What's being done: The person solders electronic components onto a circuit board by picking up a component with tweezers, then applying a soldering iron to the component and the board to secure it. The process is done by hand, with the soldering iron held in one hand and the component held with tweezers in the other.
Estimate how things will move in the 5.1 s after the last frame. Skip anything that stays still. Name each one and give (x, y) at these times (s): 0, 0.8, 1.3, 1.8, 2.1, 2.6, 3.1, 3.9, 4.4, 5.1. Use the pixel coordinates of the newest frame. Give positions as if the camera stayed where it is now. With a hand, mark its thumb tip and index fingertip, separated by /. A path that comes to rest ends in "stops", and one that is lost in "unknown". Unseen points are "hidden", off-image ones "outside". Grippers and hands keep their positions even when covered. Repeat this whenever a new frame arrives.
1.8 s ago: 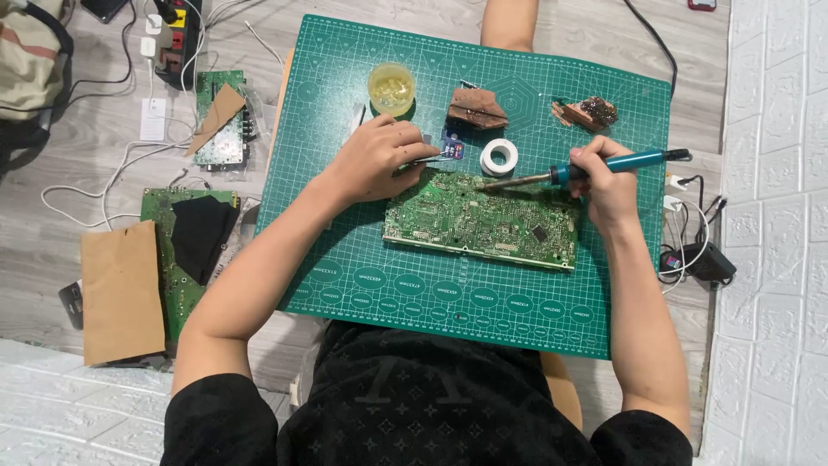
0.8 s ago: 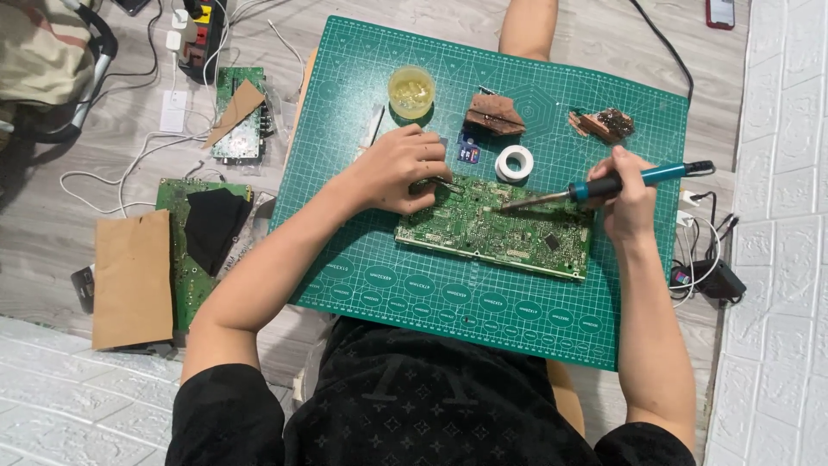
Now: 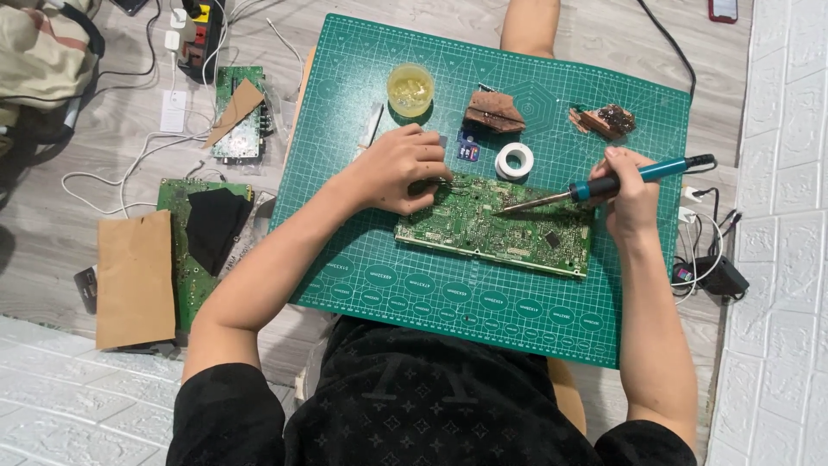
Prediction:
teal soldering iron: (598, 188) (606, 180) (609, 181) (628, 150) (606, 147) (626, 145) (603, 171) stops
left hand: (437, 190)/(440, 178) (370, 119)/(360, 107) (361, 136)/(349, 132) (370, 129)/(350, 120) (372, 130)/(350, 118) (373, 140)/(357, 126) (374, 139)/(358, 127) (370, 138)/(358, 119) (364, 131)/(359, 125) (440, 167)/(462, 157)
right hand: (612, 143)/(601, 171) (630, 144)/(622, 157) (638, 142)/(627, 163) (664, 130)/(640, 144) (654, 129)/(627, 145) (663, 133)/(634, 141) (628, 140)/(610, 158) (625, 141)/(608, 158) stops

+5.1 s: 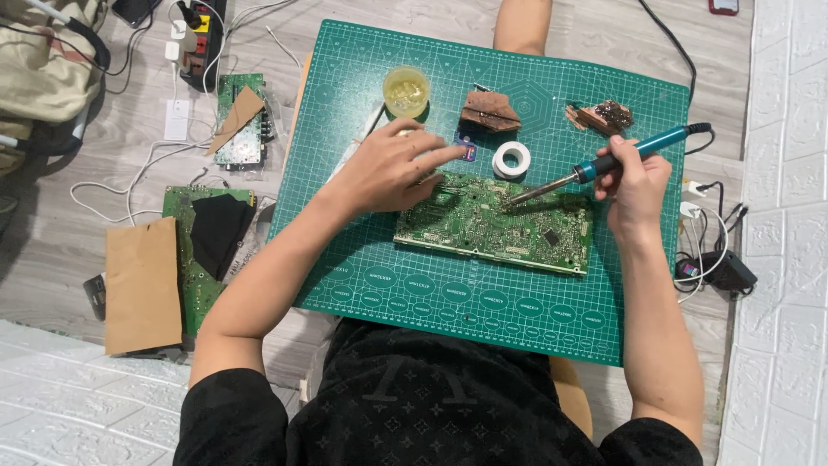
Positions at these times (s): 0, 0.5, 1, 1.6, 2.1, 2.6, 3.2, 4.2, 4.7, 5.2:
teal soldering iron: (596, 167) (594, 167) (598, 163) (597, 168) (600, 169) (596, 167) (618, 152) (596, 140) stops
left hand: (438, 167)/(458, 155) (427, 162)/(455, 154) (439, 165)/(440, 158) (444, 172)/(438, 166) (430, 156)/(430, 138) (432, 179)/(421, 170) (432, 182)/(419, 174) (383, 125)/(383, 120) (375, 129)/(364, 123) (390, 162)/(396, 157)
right hand: (618, 137)/(604, 153) (615, 138)/(600, 156) (622, 136)/(614, 149) (621, 138)/(609, 154) (630, 139)/(618, 153) (630, 134)/(616, 148) (653, 130)/(637, 139) (629, 130)/(610, 154) (656, 135)/(635, 165) (602, 150)/(599, 178)

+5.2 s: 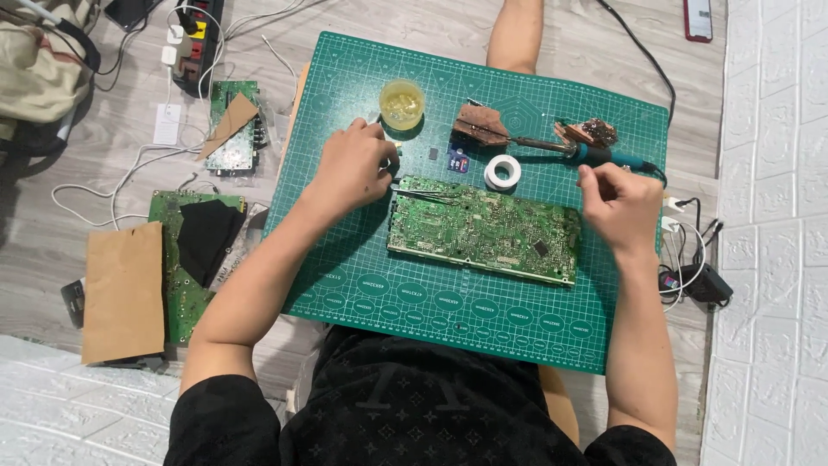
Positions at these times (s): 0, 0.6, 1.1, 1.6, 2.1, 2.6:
thin black pen-like tool: hidden hidden (434, 143) (489, 184) (510, 201) (530, 191)
left hand: (383, 170)/(388, 166) (386, 175)/(388, 175) (378, 137)/(370, 143) (437, 158)/(437, 189) (462, 190)/(450, 201) (444, 172)/(447, 173)
right hand: (587, 163)/(584, 190) (595, 161)/(587, 188) (599, 158)/(589, 185) (512, 216)/(515, 175) (521, 202)/(513, 191) (542, 194)/(537, 178)

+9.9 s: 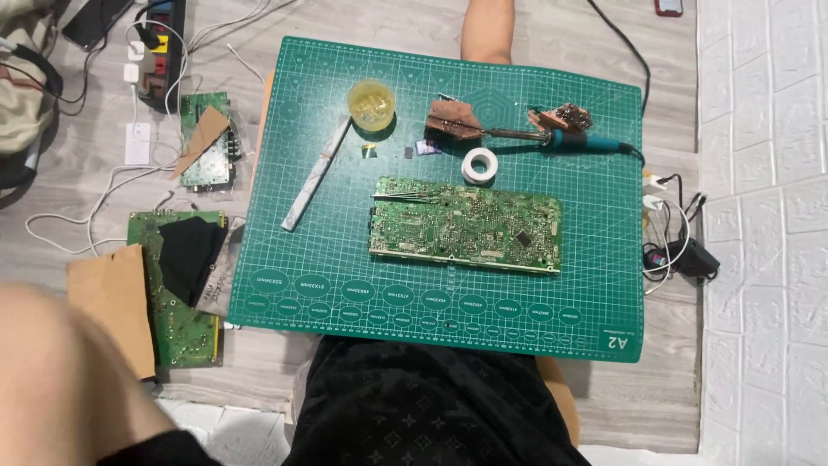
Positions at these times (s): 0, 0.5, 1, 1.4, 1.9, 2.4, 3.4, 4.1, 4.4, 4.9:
teal soldering iron: (551, 138) (551, 138) (551, 138) (551, 138) (553, 147) (589, 140) (587, 152) (561, 163) stops
silver tweezers: (404, 198) (404, 198) (404, 198) (404, 198) (404, 198) (404, 198) (418, 214) (413, 202) (411, 198) (405, 195)

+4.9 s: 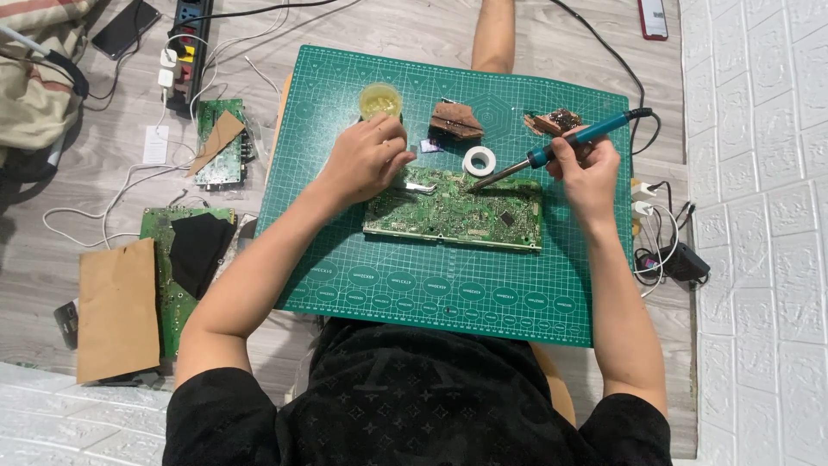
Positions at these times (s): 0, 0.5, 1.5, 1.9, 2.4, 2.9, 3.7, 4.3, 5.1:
teal soldering iron: (549, 153) (549, 150) (563, 155) (558, 156) (557, 157) (560, 157) (557, 191) (561, 186) (557, 183)
left hand: (414, 151)/(395, 157) (470, 324)/(489, 316) (467, 358)/(481, 364) (471, 358)/(485, 364) (471, 358)/(485, 363) (473, 350)/(485, 356) (421, 192)/(412, 185) (414, 188)/(409, 184) (417, 177)/(414, 174)
right hand: (555, 139)/(566, 139) (556, 138)/(566, 137) (588, 126)/(574, 141) (581, 129)/(570, 144) (576, 131)/(565, 146) (578, 132)/(568, 148) (552, 166)/(567, 182) (565, 160)/(570, 178) (562, 157)/(561, 174)

